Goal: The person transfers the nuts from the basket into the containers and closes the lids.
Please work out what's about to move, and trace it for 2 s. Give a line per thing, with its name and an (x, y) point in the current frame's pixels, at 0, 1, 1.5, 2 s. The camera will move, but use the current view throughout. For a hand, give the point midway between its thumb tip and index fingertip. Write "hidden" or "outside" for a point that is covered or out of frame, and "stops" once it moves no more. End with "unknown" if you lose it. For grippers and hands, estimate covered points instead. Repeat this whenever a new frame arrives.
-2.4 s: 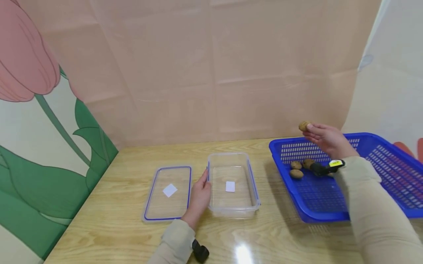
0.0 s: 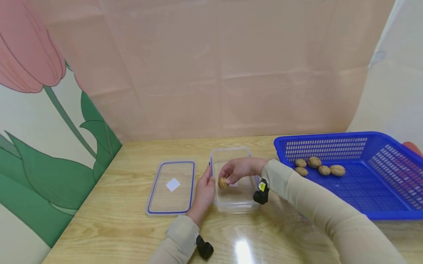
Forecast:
brown walnut: (223, 183) (221, 203) stops
right hand: (232, 183) (242, 160) (260, 151) unknown

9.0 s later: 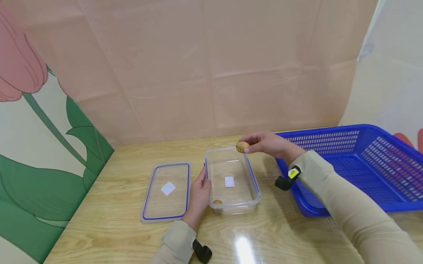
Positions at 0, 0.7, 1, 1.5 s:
brown walnut: hidden (229, 166) (222, 194) (222, 194)

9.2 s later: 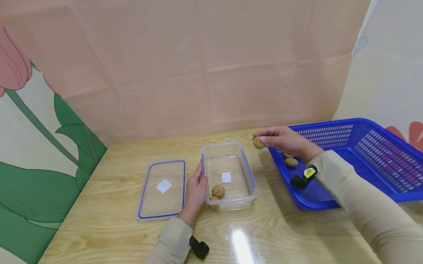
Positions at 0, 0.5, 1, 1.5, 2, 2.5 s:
brown walnut: hidden (244, 152) (234, 166) (226, 199) stops

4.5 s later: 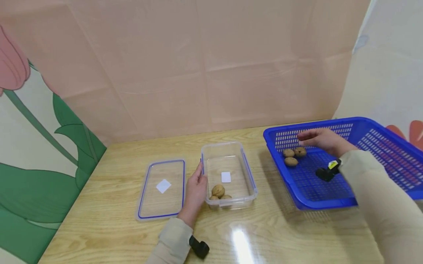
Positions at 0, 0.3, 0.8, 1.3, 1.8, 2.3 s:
brown walnut: (300, 152) (300, 152) (300, 153) (300, 152) (298, 144) (299, 134)
right hand: (306, 140) (306, 143) (305, 151) (304, 152) (304, 143) (306, 133)

